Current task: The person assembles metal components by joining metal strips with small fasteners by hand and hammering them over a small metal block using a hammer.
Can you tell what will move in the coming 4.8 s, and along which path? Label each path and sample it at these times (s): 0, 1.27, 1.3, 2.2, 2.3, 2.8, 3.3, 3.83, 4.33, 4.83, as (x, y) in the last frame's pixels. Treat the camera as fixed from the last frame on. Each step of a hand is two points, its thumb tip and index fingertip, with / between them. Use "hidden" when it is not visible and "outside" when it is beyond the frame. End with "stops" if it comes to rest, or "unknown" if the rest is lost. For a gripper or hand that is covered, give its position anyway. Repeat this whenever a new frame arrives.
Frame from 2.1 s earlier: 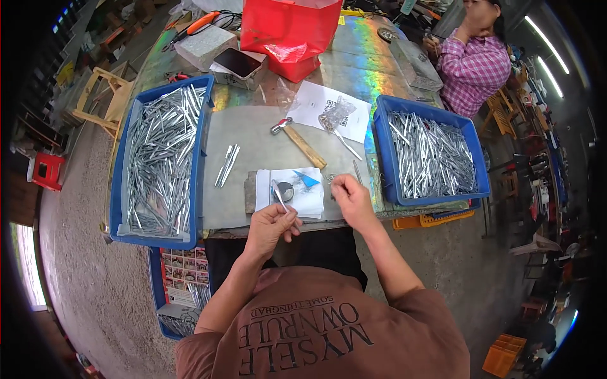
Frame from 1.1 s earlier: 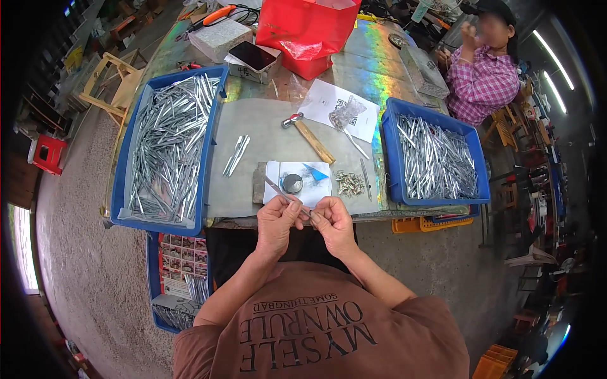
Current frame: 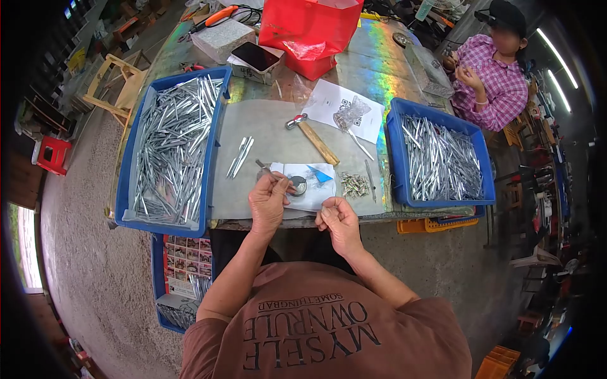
ball-peen hammer with wooden handle: (315, 139) (315, 139) (315, 139) (343, 159) (347, 169) (407, 154) (419, 164) (402, 163) (355, 165) (322, 141)
thin silver metal strip: (275, 177) hidden hidden hidden hidden hidden hidden hidden hidden (271, 164)
left hand: (286, 178)/(286, 177) (296, 184)/(294, 183) (298, 184)/(296, 183) (302, 187)/(300, 184) (302, 187)/(300, 184) (303, 185)/(301, 184) (304, 186)/(302, 184) (305, 186)/(303, 185) (303, 187)/(300, 184) (285, 170)/(288, 173)
right hand: (325, 209)/(324, 205) (339, 159)/(338, 158) (338, 151)/(338, 151) (363, 188)/(358, 165) (364, 198)/(360, 169) (409, 199)/(421, 154) (408, 201)/(416, 158) (410, 200)/(416, 159) (374, 195)/(371, 162) (331, 154)/(322, 143)

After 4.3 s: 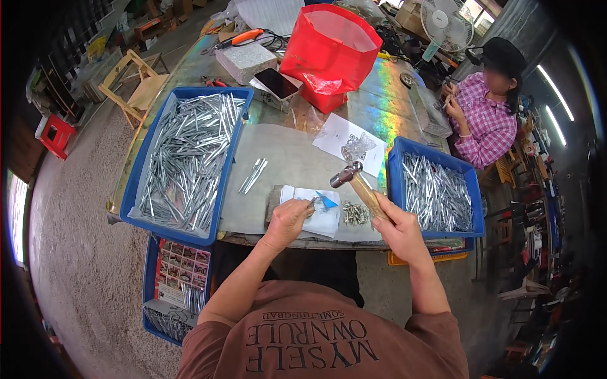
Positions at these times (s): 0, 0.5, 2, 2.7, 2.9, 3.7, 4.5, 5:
ball-peen hammer with wooden handle: (363, 192) (330, 170) (317, 165) stops
thin silver metal strip: hidden (283, 186) (298, 203) (305, 210) (309, 214) (329, 231) (325, 219) (324, 213)
thin silver metal strip: (370, 209) (370, 209) (370, 209) (370, 207) (375, 209) (339, 228) (334, 218) (332, 213)
left hand: (310, 209)/(308, 207) (295, 192)/(297, 195) (308, 207)/(310, 212) (315, 219)/(317, 224) (320, 225)/(322, 228) (333, 243)/(335, 245) (332, 230)/(328, 239) (331, 225)/(326, 233)
right hand: (375, 220)/(376, 191) (336, 183)/(329, 172) (369, 202)/(373, 204) (370, 205)/(374, 207) (371, 205)/(375, 206) (337, 230)/(338, 230) (333, 215)/(333, 218) (331, 209)/(331, 212)

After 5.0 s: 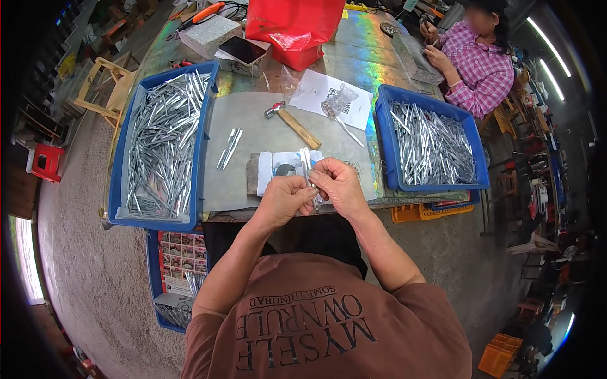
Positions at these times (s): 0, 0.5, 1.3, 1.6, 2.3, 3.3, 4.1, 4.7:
thin silver metal strip: (307, 177) (306, 176) (310, 177) (270, 164) hidden (225, 147) stops
thin silver metal strip: (312, 175) (313, 175) (315, 174) (347, 166) (364, 176) (366, 171) stops
thin silver metal strip: hidden hidden hidden hidden hidden hidden (211, 189) (289, 200)
left hand: (316, 189)/(313, 198) (317, 187)/(312, 196) (318, 188)/(316, 195) (280, 171)/(282, 174) (225, 157)/(227, 154) (176, 193)/(175, 193) (207, 181)/(207, 180) (293, 200)/(293, 198)

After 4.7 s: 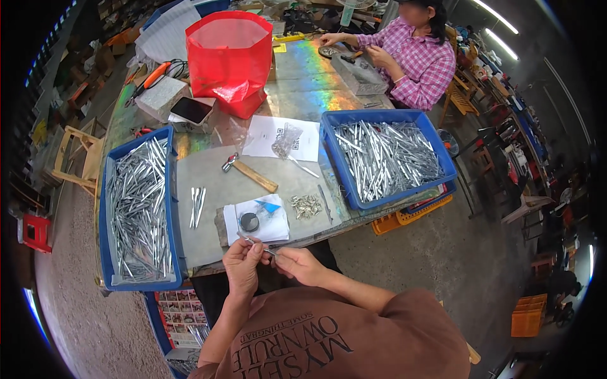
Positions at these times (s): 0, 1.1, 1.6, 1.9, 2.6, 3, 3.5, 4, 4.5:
thin silver metal strip: (257, 245) (255, 244) (254, 245) (254, 245) (258, 245) (261, 244) (272, 241) (280, 236) (279, 237)
right hand: (277, 258)/(276, 267) (301, 220)/(303, 220) (303, 220)/(302, 220) (302, 217)/(303, 216) (301, 216)/(301, 213) (300, 217)/(299, 217) (294, 226)/(293, 227) (295, 230)/(292, 230) (292, 232)/(292, 231)

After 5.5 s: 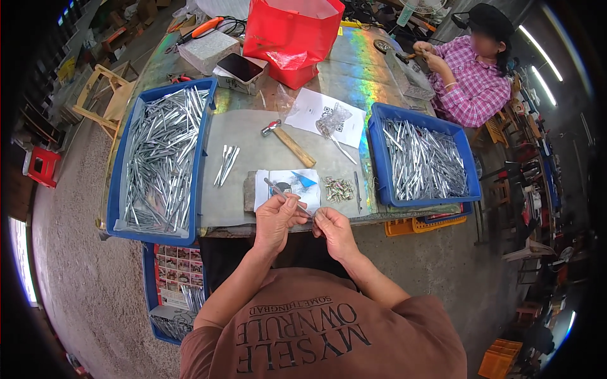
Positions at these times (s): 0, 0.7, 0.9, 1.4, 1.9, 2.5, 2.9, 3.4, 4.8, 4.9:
ball-peen hammer with wooden handle: (290, 145) (290, 145) (290, 145) (290, 145) (290, 145) (290, 145) (290, 145) (290, 145) (321, 181) (334, 160)
thin silver metal strip: (289, 199) (290, 201) (291, 202) (287, 205) (274, 202) (268, 186) (268, 187) hidden hidden hidden
left hand: (293, 199)/(298, 199) (294, 201)/(299, 201) (296, 202)/(300, 203) (295, 207)/(299, 203) (281, 203)/(285, 201) (274, 185)/(276, 185) (274, 186)/(276, 186) (287, 192)/(285, 190) stops
right hand: (318, 213)/(316, 222) (318, 213)/(315, 223) (318, 213)/(315, 222) (314, 212)/(312, 222) (302, 211)/(299, 219) (313, 213)/(306, 222) (314, 214)/(307, 224) (313, 145)/(313, 148) (357, 205)/(343, 173) (366, 197)/(355, 159)

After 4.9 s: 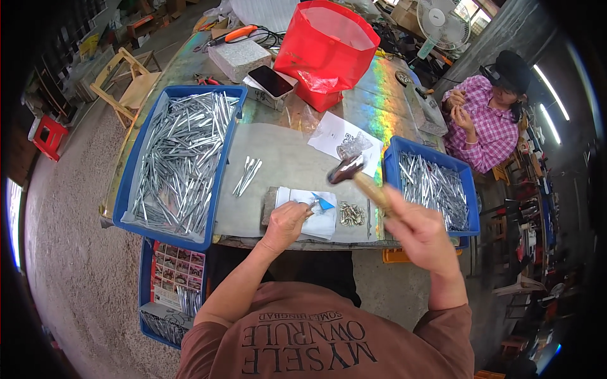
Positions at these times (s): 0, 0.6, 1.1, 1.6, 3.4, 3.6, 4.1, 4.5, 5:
ball-peen hammer with wooden handle: (372, 192) (409, 184) (361, 198) (329, 170) (320, 169) stops
thin silver metal strip: (368, 217) (368, 217) (368, 217) (368, 217) (368, 217) (369, 215) (366, 212) (341, 229) (334, 231)
thin silver metal strip: hidden hidden hidden hidden (303, 206) (301, 206) (306, 212) (322, 230) (325, 234)
left hand: (309, 212)/(306, 211) (307, 213)/(305, 211) (308, 213)/(307, 209) (307, 212)/(306, 208) (304, 204)/(308, 209) (305, 206)/(310, 211) (315, 214)/(318, 219) (327, 234)/(330, 238) (329, 242)/(330, 248)
right hand: (388, 226)/(385, 192) (410, 220)/(419, 181) (376, 226)/(377, 194) (337, 188)/(331, 171) (372, 218)/(374, 221) (369, 218)/(373, 221) (364, 214)/(365, 213) (339, 230)/(339, 230) (333, 232)/(333, 235)

